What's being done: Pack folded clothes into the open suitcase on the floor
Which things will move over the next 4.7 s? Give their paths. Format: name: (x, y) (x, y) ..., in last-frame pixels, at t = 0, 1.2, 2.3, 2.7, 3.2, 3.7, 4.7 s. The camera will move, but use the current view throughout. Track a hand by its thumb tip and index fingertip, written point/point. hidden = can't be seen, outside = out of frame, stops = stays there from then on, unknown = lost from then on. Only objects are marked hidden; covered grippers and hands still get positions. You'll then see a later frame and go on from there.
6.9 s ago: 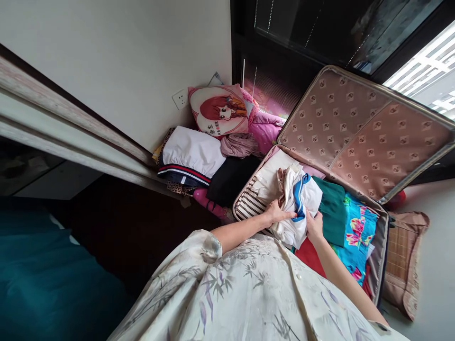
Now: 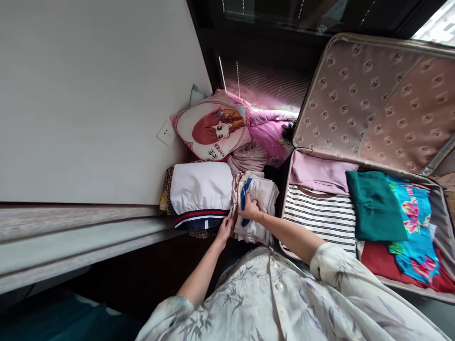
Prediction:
white clothes bundle with blue trim: (255, 207) (236, 183) stops
dark green garment: (375, 206) (375, 207) (395, 250) (322, 178) (319, 179) (314, 187) (318, 246)
light pink garment: (320, 174) (320, 174) (320, 174) (325, 169) (332, 163) (316, 178) (293, 196)
left hand: (233, 216)/(233, 213) (336, 190)/(330, 182) (360, 234)/(363, 237) (308, 165)/(308, 159) (309, 163)/(312, 158) (305, 165)/(314, 163) unknown
right hand: (238, 213)/(248, 194) (396, 235)/(393, 226) unknown

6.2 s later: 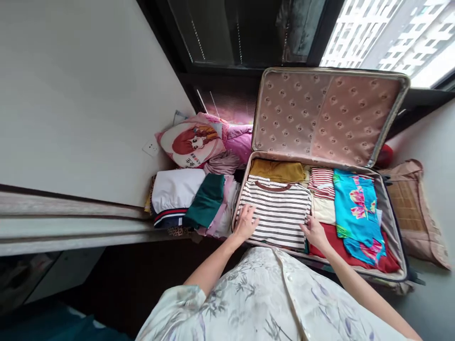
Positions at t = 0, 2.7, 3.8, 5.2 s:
black-and-white striped shirt: (276, 212) (173, 187) stops
blue floral garment: (358, 210) (358, 210) (358, 210) (228, 209)
left hand: (256, 219)/(258, 209) (163, 206)/(154, 201) (265, 225)/(268, 222) (209, 199)/(230, 198)
right hand: (302, 223)/(303, 216) (266, 209)/(267, 203) (332, 215)/(348, 207) (234, 200)/(232, 188)

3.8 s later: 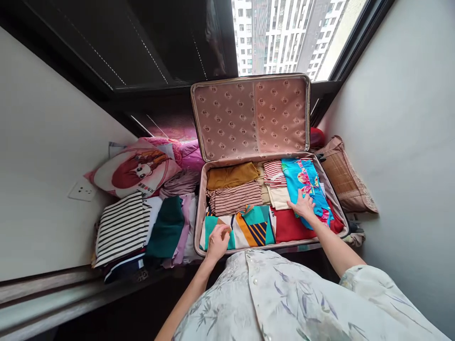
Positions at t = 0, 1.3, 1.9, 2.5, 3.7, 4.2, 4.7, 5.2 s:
blue floral garment: (307, 189) (171, 232) (158, 235) (158, 231) (153, 227) stops
red-and-white striped shirt: (274, 173) (274, 173) (274, 173) (274, 173) (277, 169) (212, 236) (183, 235) (163, 234)
left hand: (227, 233)/(231, 228) (144, 230)/(173, 219) (155, 240)/(152, 235) (179, 229)/(168, 225) (218, 225)/(230, 226) unknown
right hand: (290, 201)/(301, 190) (173, 221)/(174, 209) (173, 253)/(175, 241) (278, 198)/(278, 189) (279, 171)/(277, 168) (220, 252)/(210, 256) (184, 256)/(168, 257) (248, 218)/(241, 213)

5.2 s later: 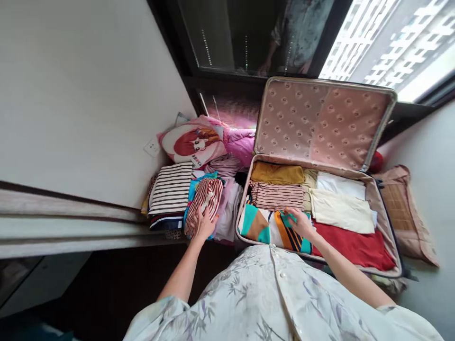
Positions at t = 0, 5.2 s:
red-and-white striped shirt: (204, 206) (209, 214)
mustard brown garment: (277, 173) (192, 199)
left hand: (216, 216)/(210, 207) (169, 219)/(164, 215)
right hand: (290, 218)/(283, 212) (236, 180)/(239, 172)

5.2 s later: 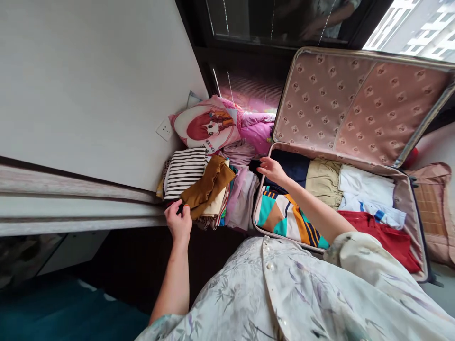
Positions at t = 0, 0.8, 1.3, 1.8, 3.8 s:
red garment: (380, 239) (375, 239) (396, 246) (397, 252) (405, 186)
left hand: (185, 205)/(181, 201) (305, 223)/(305, 221) (345, 234)/(352, 213) (343, 238)/(344, 240) (361, 183)/(353, 172)
right hand: (255, 169)/(257, 161) (379, 236)/(378, 230) (372, 246)/(380, 222) (382, 249)/(374, 243) (390, 182)/(385, 175)

